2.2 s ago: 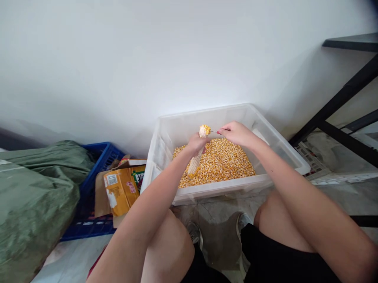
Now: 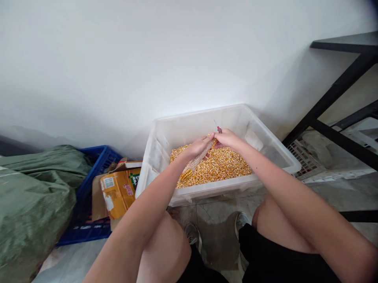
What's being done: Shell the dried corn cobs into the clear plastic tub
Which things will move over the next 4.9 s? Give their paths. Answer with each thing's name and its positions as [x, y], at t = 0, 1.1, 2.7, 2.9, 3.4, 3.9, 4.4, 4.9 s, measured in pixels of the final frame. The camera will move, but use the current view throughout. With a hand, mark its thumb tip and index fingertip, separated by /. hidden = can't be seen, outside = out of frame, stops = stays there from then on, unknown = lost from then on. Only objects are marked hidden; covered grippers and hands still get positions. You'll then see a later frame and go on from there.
dried corn cob: [199, 158] [193, 152] [196, 153] [194, 156] [195, 154] stops
small red-handled screwdriver: [219, 130] [219, 134] [217, 134] [216, 134] [217, 133] [213, 133] stops
left hand: [214, 133]/[215, 143] [192, 131]/[202, 139] [201, 122]/[205, 143] [201, 124]/[204, 143] [203, 125]/[205, 143] [197, 121]/[203, 141] [196, 121]/[203, 141] [208, 127]/[203, 139]
right hand: [209, 135]/[211, 137] [216, 131]/[216, 137] [214, 134]/[212, 140] [214, 134]/[216, 140] [213, 136]/[219, 143] [211, 133]/[208, 138] [213, 136]/[214, 142] [210, 138]/[216, 145]

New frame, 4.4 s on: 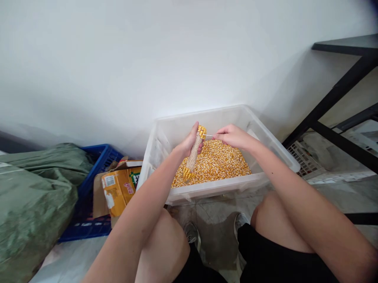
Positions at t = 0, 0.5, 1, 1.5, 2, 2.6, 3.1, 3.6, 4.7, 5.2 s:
dried corn cob: [194, 153] [194, 153] [194, 154] [197, 156] [204, 154] stops
small red-handled screwdriver: [215, 136] [214, 137] [219, 137] [220, 130] [223, 133] [225, 132] [221, 132] [221, 132] [222, 130] [223, 128]
left hand: [197, 122]/[203, 141] [209, 127]/[204, 139] [209, 132]/[206, 139] unknown
right hand: [213, 136]/[214, 142] [211, 138]/[216, 145] [217, 134]/[217, 140] [214, 128]/[216, 135] [216, 138]/[216, 139] [219, 137]/[217, 138] [215, 136]/[215, 138] [215, 135]/[214, 138] [214, 132]/[215, 137] [215, 130]/[217, 135]

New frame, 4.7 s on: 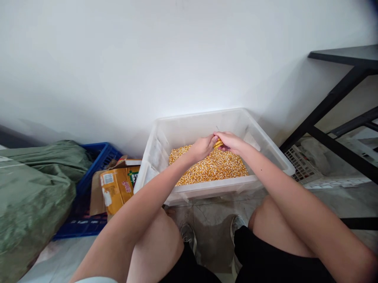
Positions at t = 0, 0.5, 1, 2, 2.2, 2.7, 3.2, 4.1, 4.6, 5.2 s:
left hand: [219, 138]/[218, 143] [217, 135]/[219, 142] [214, 133]/[220, 142] [217, 136]/[219, 145] [221, 139]/[220, 148] [223, 144]/[218, 150] [221, 141]/[219, 149] [215, 137]/[216, 146] [225, 140]/[223, 149] [225, 141]/[220, 150]
right hand: [213, 133]/[214, 139] [214, 132]/[216, 137] [215, 134]/[216, 139] [213, 136]/[214, 140] [216, 139]/[218, 141] [215, 141]/[218, 143] [215, 138]/[217, 143] [218, 129]/[222, 136] [217, 133]/[221, 135] [216, 134]/[218, 138]

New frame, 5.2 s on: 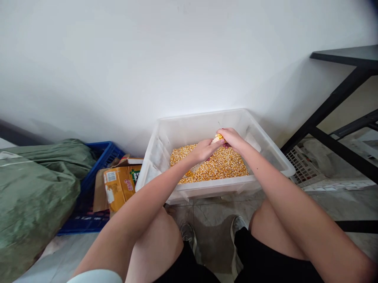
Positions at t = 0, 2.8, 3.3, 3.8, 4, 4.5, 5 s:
dried corn cob: [206, 153] [217, 138] [215, 148] [220, 147] [220, 146] [215, 148] [201, 152]
small red-handled screwdriver: [223, 129] [241, 126] [223, 135] [218, 133] [218, 133] [214, 129] [204, 129]
left hand: [225, 141]/[220, 150] [202, 145]/[205, 139] [200, 145]/[208, 141] [206, 141]/[210, 135] [206, 141]/[209, 135] [210, 123]/[209, 130] [203, 128]/[198, 132]
right hand: [217, 134]/[218, 138] [232, 128]/[236, 127] [221, 138]/[221, 141] [208, 134]/[217, 139] [207, 135]/[217, 139] [204, 130]/[212, 135] [196, 132]/[197, 134]

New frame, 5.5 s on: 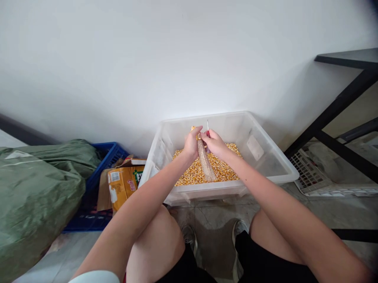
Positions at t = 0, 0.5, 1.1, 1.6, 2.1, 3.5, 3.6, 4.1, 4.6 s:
small red-handled screwdriver: [208, 132] [209, 134] [215, 130] [205, 140] hidden hidden hidden [208, 142] [209, 142]
left hand: [204, 127]/[202, 134] [204, 126]/[202, 135] [197, 121]/[197, 129] [196, 121]/[197, 131] [206, 127]/[203, 135] [207, 129]/[202, 138] [207, 129]/[203, 139] [201, 125]/[204, 137] [206, 128]/[204, 137]
right hand: [199, 133]/[204, 138] [198, 134]/[206, 137] [210, 130]/[212, 135] [205, 141]/[208, 149] unknown

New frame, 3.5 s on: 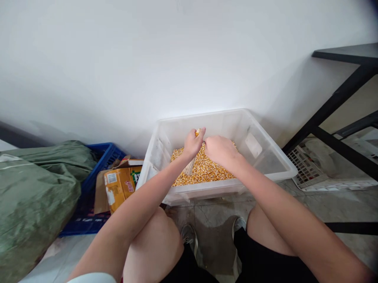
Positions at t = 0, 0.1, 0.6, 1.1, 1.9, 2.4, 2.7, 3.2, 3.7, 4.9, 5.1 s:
dried corn cob: [193, 155] [193, 155] [196, 157] [195, 156] [193, 160] [197, 157] [199, 155] [207, 159] [206, 151] [211, 156] [212, 157]
small red-handled screwdriver: hidden hidden [205, 141] [207, 141] [207, 142] [216, 144] [203, 167] stops
left hand: [205, 128]/[200, 137] [205, 128]/[200, 138] [199, 124]/[201, 136] [203, 127]/[202, 136] [203, 130]/[203, 141] unknown
right hand: [206, 146]/[206, 149] [205, 147]/[207, 151] [205, 142]/[206, 150] [209, 142]/[210, 149] [206, 143]/[207, 150] [215, 146]/[215, 149] [212, 145]/[212, 149] [197, 134]/[198, 139] [196, 134]/[195, 135] [200, 129]/[199, 147] [201, 127]/[201, 148]

